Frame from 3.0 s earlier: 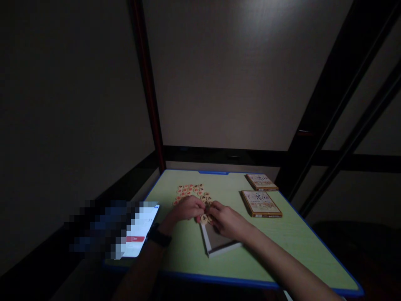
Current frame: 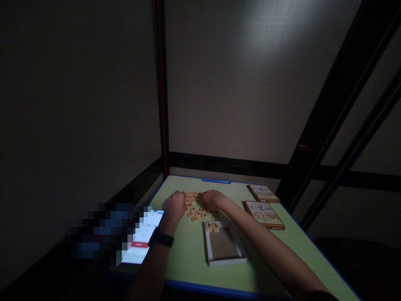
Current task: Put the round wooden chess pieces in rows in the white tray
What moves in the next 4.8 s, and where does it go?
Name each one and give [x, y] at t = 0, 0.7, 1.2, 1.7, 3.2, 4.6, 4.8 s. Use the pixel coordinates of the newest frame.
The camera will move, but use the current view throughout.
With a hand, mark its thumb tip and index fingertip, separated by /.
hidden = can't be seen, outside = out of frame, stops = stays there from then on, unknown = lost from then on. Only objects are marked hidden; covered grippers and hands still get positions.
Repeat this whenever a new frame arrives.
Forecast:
round wooden chess piece: hidden [209, 193] [212, 202] [212, 202] [210, 235] stops
left hand: [182, 198]/[183, 200] [182, 198]/[184, 200] [183, 198]/[185, 200] [184, 197]/[185, 199] [188, 197]/[188, 199] [195, 203]/[198, 199] [194, 202]/[196, 201]
right hand: [206, 207]/[202, 204] [206, 200]/[208, 199] [210, 204]/[214, 202] [214, 204]/[214, 204] [215, 239]/[206, 233] [219, 215]/[210, 210] [219, 214]/[209, 205]

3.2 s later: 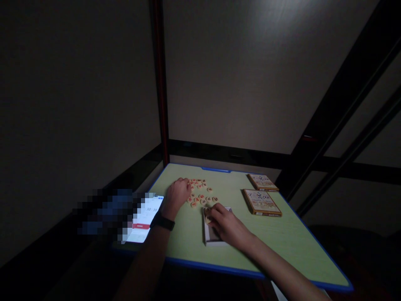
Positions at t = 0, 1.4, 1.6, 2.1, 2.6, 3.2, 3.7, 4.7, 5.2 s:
round wooden chess piece: hidden hidden hidden hidden hidden [199, 181] [206, 186] [212, 194] [218, 200]
left hand: [188, 184]/[188, 186] [194, 190]/[198, 186] [193, 189]/[196, 188] [179, 186]/[182, 186] [177, 186]/[180, 186] [181, 185]/[183, 187] unknown
right hand: [213, 223]/[205, 218] [217, 201]/[210, 197] [217, 201]/[208, 192] [204, 182]/[202, 182] [198, 181]/[197, 179] [195, 182]/[197, 179] [207, 189]/[204, 183] [214, 199]/[211, 189] [219, 205]/[214, 195]

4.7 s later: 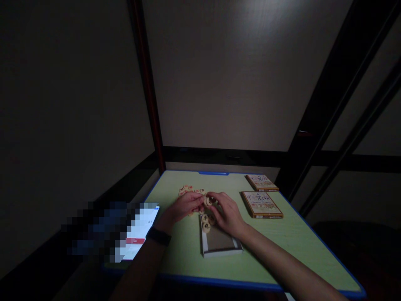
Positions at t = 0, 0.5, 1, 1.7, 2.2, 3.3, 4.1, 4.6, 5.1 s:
round wooden chess piece: [207, 201] [214, 206] [212, 225] stops
round wooden chess piece: hidden hidden hidden hidden hidden [202, 190] [217, 201] [216, 203] [212, 234]
left hand: [205, 200]/[205, 207] [203, 192]/[203, 201] [204, 198]/[198, 208] [202, 196]/[197, 208] [188, 189]/[187, 193] [175, 186]/[179, 181] [184, 191]/[184, 194] [181, 191]/[184, 195] [180, 190]/[184, 192]
right hand: [210, 206]/[206, 195] [215, 212]/[209, 202] [217, 232]/[211, 230] [217, 230]/[211, 227] [217, 232]/[214, 226] [203, 192]/[201, 193] [218, 205]/[211, 200] [214, 209]/[210, 204] [218, 240]/[206, 243]

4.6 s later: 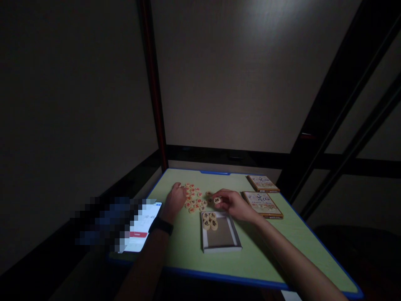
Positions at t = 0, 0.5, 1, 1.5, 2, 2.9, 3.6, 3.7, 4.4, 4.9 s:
round wooden chess piece: [217, 201] [212, 231] [209, 236] [207, 234] stops
round wooden chess piece: hidden hidden hidden hidden hidden [183, 185] [195, 184] [199, 189] [208, 224] [207, 239]
left hand: [183, 189]/[185, 193] [182, 188]/[186, 190] [183, 187]/[186, 189] [180, 189]/[185, 189] [181, 188]/[185, 189] [182, 188]/[185, 187] [198, 189]/[194, 180] [202, 196]/[198, 185] [203, 227]/[210, 210] [201, 184]/[199, 192]
right hand: [215, 207]/[211, 202] [218, 237]/[207, 239] [214, 243]/[207, 246] [215, 239]/[209, 241] [226, 227]/[217, 228] [219, 225]/[218, 226] [216, 222]/[213, 217] [214, 214]/[212, 209] [209, 232]/[208, 228] [214, 237]/[208, 233]

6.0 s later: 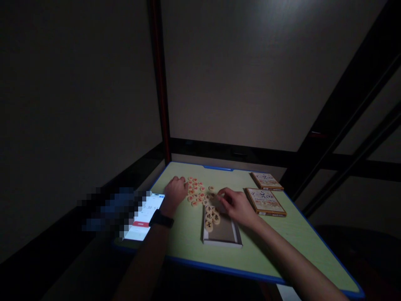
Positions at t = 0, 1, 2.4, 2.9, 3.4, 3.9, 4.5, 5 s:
round wooden chess piece: hidden [212, 191] [207, 193] [207, 183] [206, 185] [208, 186] [218, 226] [217, 229]
left hand: [186, 183]/[184, 184] [189, 197]/[194, 194] [196, 195]/[196, 194] [202, 180]/[200, 189] [205, 180]/[201, 188] [205, 179]/[204, 188] [205, 185]/[205, 193] [206, 188]/[205, 195]
right hand: [219, 199]/[217, 198] [214, 192]/[206, 190] [210, 198]/[202, 196] [207, 188]/[202, 181] [206, 187]/[203, 182] [207, 189]/[204, 185] [223, 232]/[218, 227] [223, 234]/[219, 231]

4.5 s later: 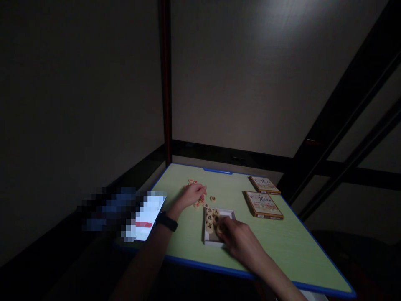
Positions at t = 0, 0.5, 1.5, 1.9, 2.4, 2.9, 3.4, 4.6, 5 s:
round wooden chess piece: hidden hidden hidden [195, 195] [201, 193] [208, 198] [209, 200] [208, 202] [213, 224]
round wooden chess piece: hidden hidden hidden [202, 196] [208, 193] [217, 194] [219, 198] hidden hidden
left hand: [206, 188]/[205, 195] [207, 190]/[205, 197] [197, 195]/[196, 195] [195, 198]/[197, 198] [203, 192]/[201, 192] [209, 203]/[211, 196] [207, 204]/[208, 194] [208, 202]/[207, 193] [205, 201]/[214, 192]
right hand: [223, 233]/[218, 229] [223, 236]/[219, 233] [224, 215]/[220, 217] [204, 204]/[204, 201] [212, 200]/[207, 199] [215, 200]/[213, 195] [209, 207]/[205, 198] [206, 204]/[201, 198] [213, 229]/[208, 218]

